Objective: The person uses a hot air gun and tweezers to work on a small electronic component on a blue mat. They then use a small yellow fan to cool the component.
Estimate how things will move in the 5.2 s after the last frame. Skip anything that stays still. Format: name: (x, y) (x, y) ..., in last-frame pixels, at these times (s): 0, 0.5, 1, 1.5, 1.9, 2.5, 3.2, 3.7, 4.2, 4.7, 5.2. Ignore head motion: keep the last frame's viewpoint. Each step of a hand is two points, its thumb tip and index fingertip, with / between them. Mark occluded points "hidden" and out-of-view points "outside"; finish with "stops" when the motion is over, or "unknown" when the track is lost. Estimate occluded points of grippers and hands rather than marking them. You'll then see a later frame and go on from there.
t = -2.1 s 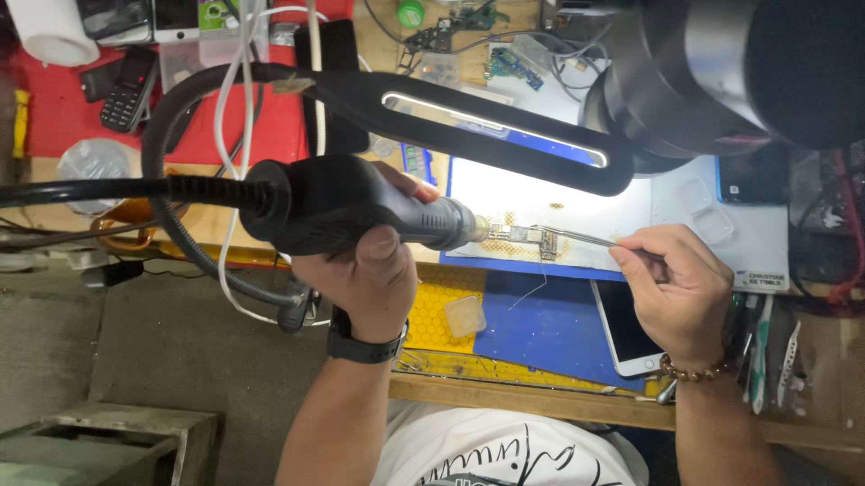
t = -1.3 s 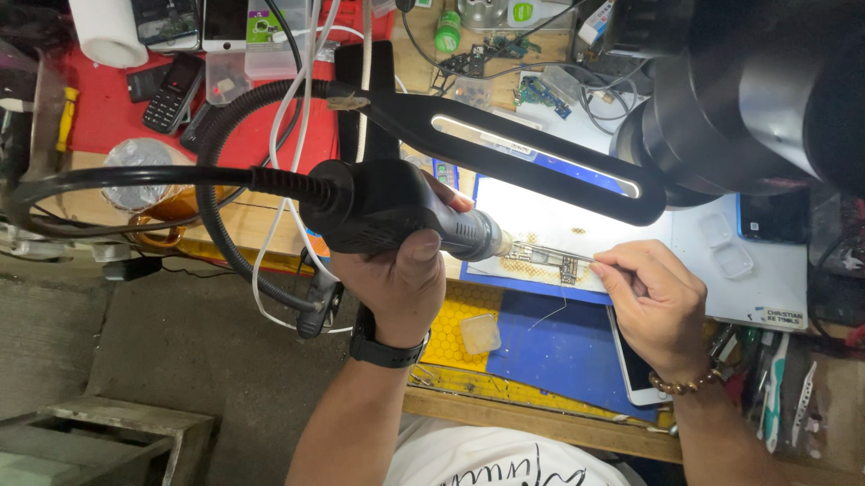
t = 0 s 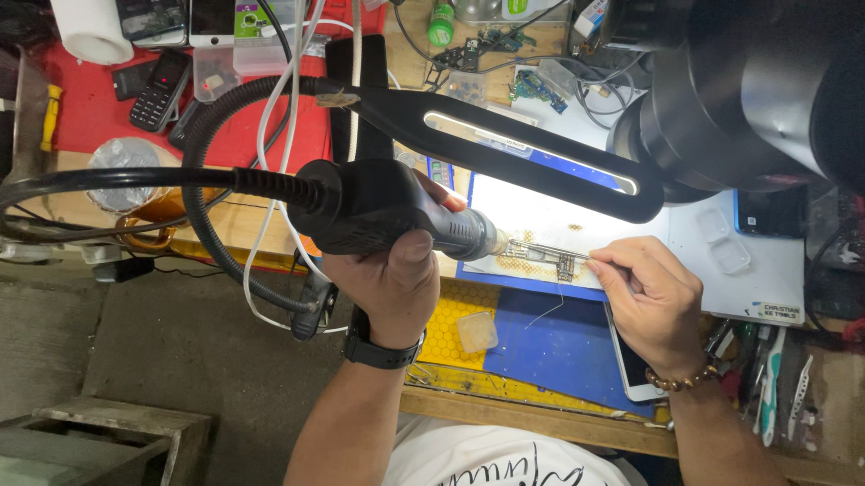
black hot air gun: (388, 209) (383, 209) (382, 209) (382, 210) (385, 211) (387, 210) (390, 212) (397, 214) (422, 212) (391, 207) (438, 209)
metal tweezers: (569, 255) (567, 256) (567, 256) (566, 257) (568, 258) (568, 263) (568, 263) (573, 258) (585, 252) (588, 251) (597, 248)
left hand: (423, 250)/(407, 185) (420, 249)/(405, 184) (422, 254)/(395, 182) (421, 255)/(401, 184) (426, 253)/(406, 188) (426, 253)/(407, 186) (430, 257)/(410, 190) (436, 262)/(421, 192) (454, 259)/(433, 186) (431, 247)/(407, 180) (475, 254)/(448, 179)
right hand: (594, 261)/(598, 254) (594, 263)/(598, 256) (594, 263)/(598, 257) (594, 264)/(597, 258) (596, 265)/(601, 261) (595, 268)/(600, 264) (594, 269)/(600, 265) (599, 265)/(605, 261) (612, 260)/(618, 256) (615, 259)/(619, 254) (624, 257)/(630, 255)

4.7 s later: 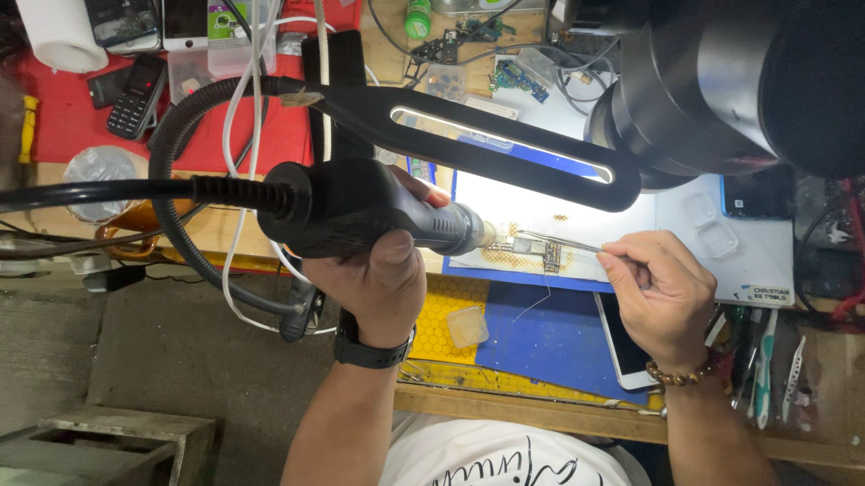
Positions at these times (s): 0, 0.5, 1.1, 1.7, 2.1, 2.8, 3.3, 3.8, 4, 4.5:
black hot air gun: (365, 211) (413, 211) (469, 216) (473, 219) (444, 219) (374, 219) (399, 216) (419, 213) (383, 212) (370, 220)
metal tweezers: (577, 244) (587, 241) (600, 240) stops
left hand: (404, 249)/(383, 182) (450, 255)/(424, 179) (510, 268)/(474, 177) (515, 275)/(488, 190) (488, 265)/(458, 190) (410, 261)/(382, 187) (438, 262)/(408, 185) (458, 257)/(427, 182) (425, 250)/(406, 185) (412, 262)/(385, 190)
right hand: (605, 251)/(609, 246) (614, 249)/(619, 246) (623, 248)/(627, 246) stops

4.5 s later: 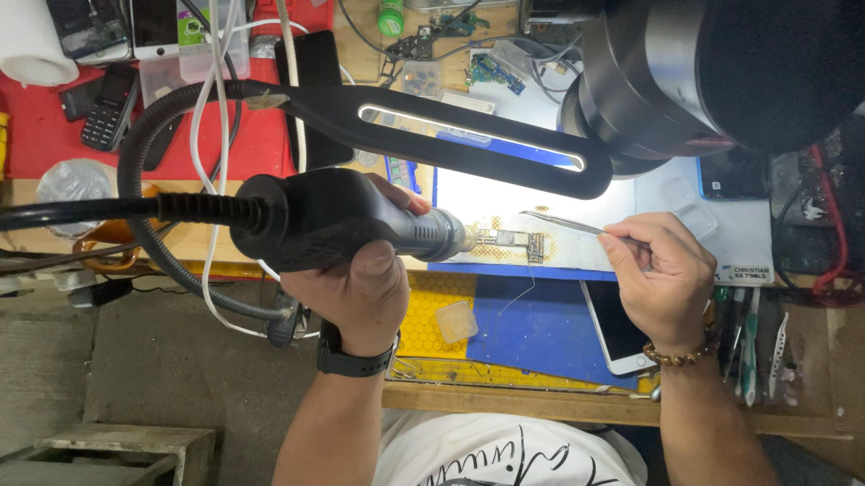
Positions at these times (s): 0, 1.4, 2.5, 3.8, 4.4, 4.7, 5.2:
black hot air gun: (342, 220) (375, 224) (337, 216) (416, 213) (341, 210) (338, 212) (332, 213)
metal tweezers: (580, 225) (579, 226) (581, 225) (584, 227) (585, 225) (585, 224) (554, 234)
left hand: (384, 260)/(359, 188) (426, 276)/(400, 193) (378, 256)/(361, 188) (459, 263)/(433, 179) (387, 248)/(364, 178) (384, 255)/(362, 178) (376, 250)/(359, 181)
right hand: (606, 233)/(610, 230) (606, 234)/(611, 229) (607, 233)/(612, 228) (612, 235)/(616, 230) (612, 232)/(616, 230) (611, 231)/(615, 228) (579, 239)/(584, 236)

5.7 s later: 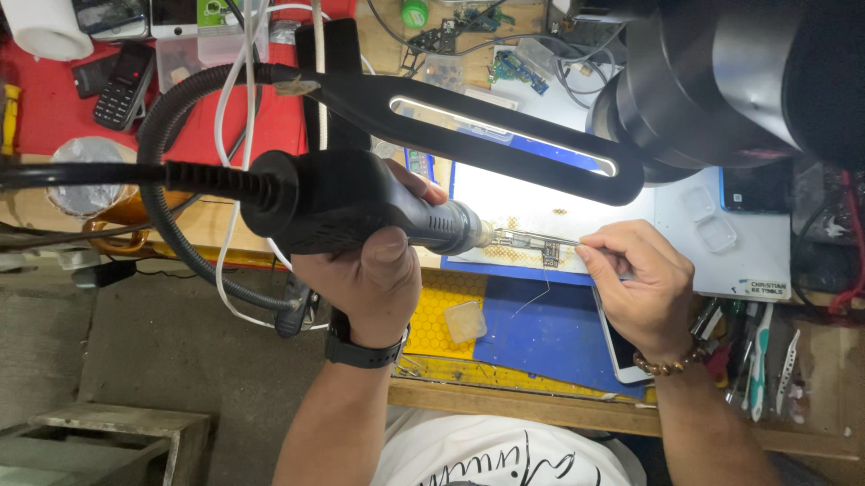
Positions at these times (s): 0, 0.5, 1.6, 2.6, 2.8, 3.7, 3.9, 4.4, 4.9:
black hot air gun: (353, 204) (353, 207) (377, 213) (390, 201) (394, 203) (355, 212) (358, 213) (358, 212) (360, 205)
metal tweezers: (557, 239) (558, 242) (568, 239) (577, 234) (577, 234) (559, 246) stops
left hand: (398, 249)/(373, 176) (400, 251)/(381, 179) (419, 269)/(400, 190) (436, 251)/(417, 172) (437, 257)/(419, 173) (401, 260)/(378, 184) (406, 261)/(380, 187) (404, 259)/(383, 186) (406, 249)/(385, 176)
right hand: (582, 245)/(588, 240) (584, 247)/(590, 243) (594, 245)/(601, 242) (603, 242)/(611, 238) (603, 243)/(611, 238) (586, 253)/(594, 248) stops

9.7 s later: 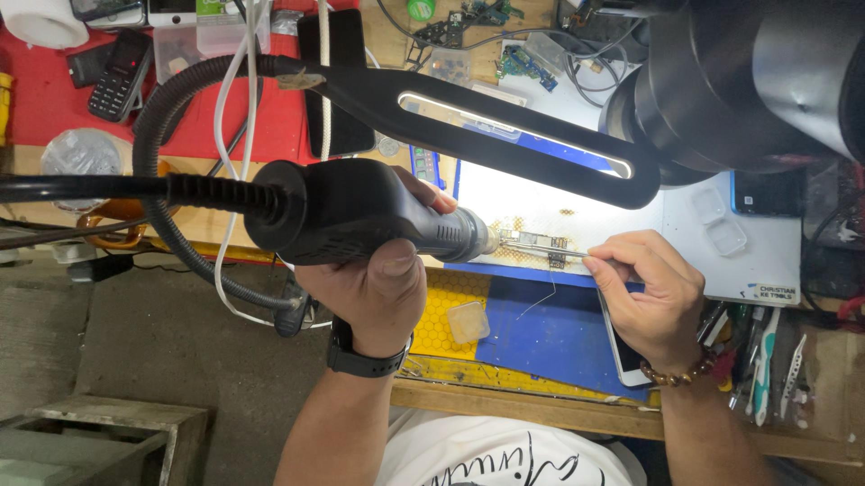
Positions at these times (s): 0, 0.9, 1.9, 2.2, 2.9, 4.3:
black hot air gun: (355, 213) (359, 215) (368, 206) (368, 204) (372, 203) (460, 214)
metal tweezers: (564, 250) (566, 250) (570, 247) (571, 246) (572, 245) (619, 257)
left hand: (407, 264)/(383, 186) (409, 264)/(387, 189) (413, 254)/(397, 177) (413, 250)/(395, 174) (419, 252)/(403, 173) (506, 272)/(476, 181)
right hand: (590, 256)/(596, 254) (594, 256)/(600, 253) (597, 254)/(603, 250) (597, 251)/(605, 249) (599, 252)/(607, 249) (647, 262)/(651, 262)

